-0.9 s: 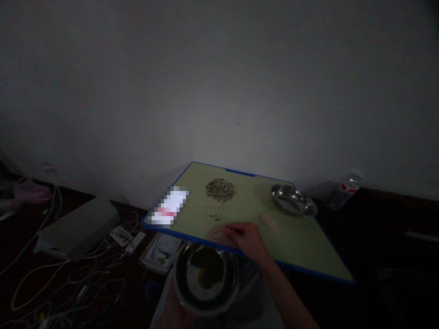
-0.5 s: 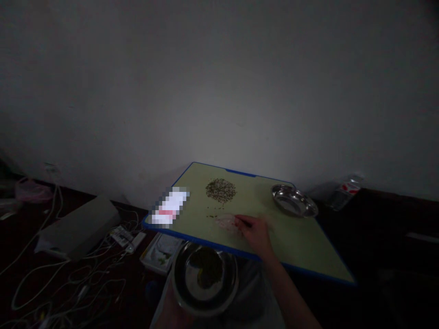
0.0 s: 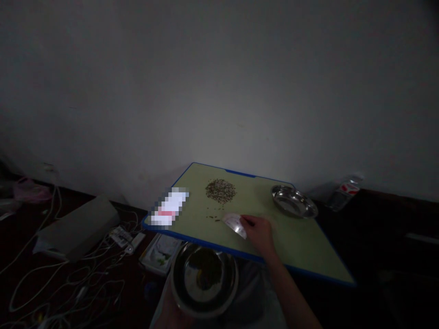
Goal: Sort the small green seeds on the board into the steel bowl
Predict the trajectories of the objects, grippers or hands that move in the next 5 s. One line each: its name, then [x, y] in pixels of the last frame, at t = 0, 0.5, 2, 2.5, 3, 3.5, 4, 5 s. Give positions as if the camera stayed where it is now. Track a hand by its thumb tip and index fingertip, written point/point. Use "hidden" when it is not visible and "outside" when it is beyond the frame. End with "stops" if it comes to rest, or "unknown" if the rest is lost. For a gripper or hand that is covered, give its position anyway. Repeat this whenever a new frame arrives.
clear plastic protractor: [234, 225] [232, 226] [229, 225] [223, 222] [233, 216] [229, 216] [227, 219] [225, 221]
left hand: [184, 258]/[195, 248] [178, 261]/[190, 258] [180, 261]/[194, 253] [180, 263]/[195, 259] [179, 259]/[193, 255] [181, 261]/[191, 258] unknown
right hand: [241, 220]/[236, 219] [240, 221]/[233, 221] [236, 224]/[229, 223] [229, 218]/[222, 218] [240, 213]/[234, 213] [236, 213]/[230, 213] [234, 214]/[228, 214] [235, 217]/[228, 217]

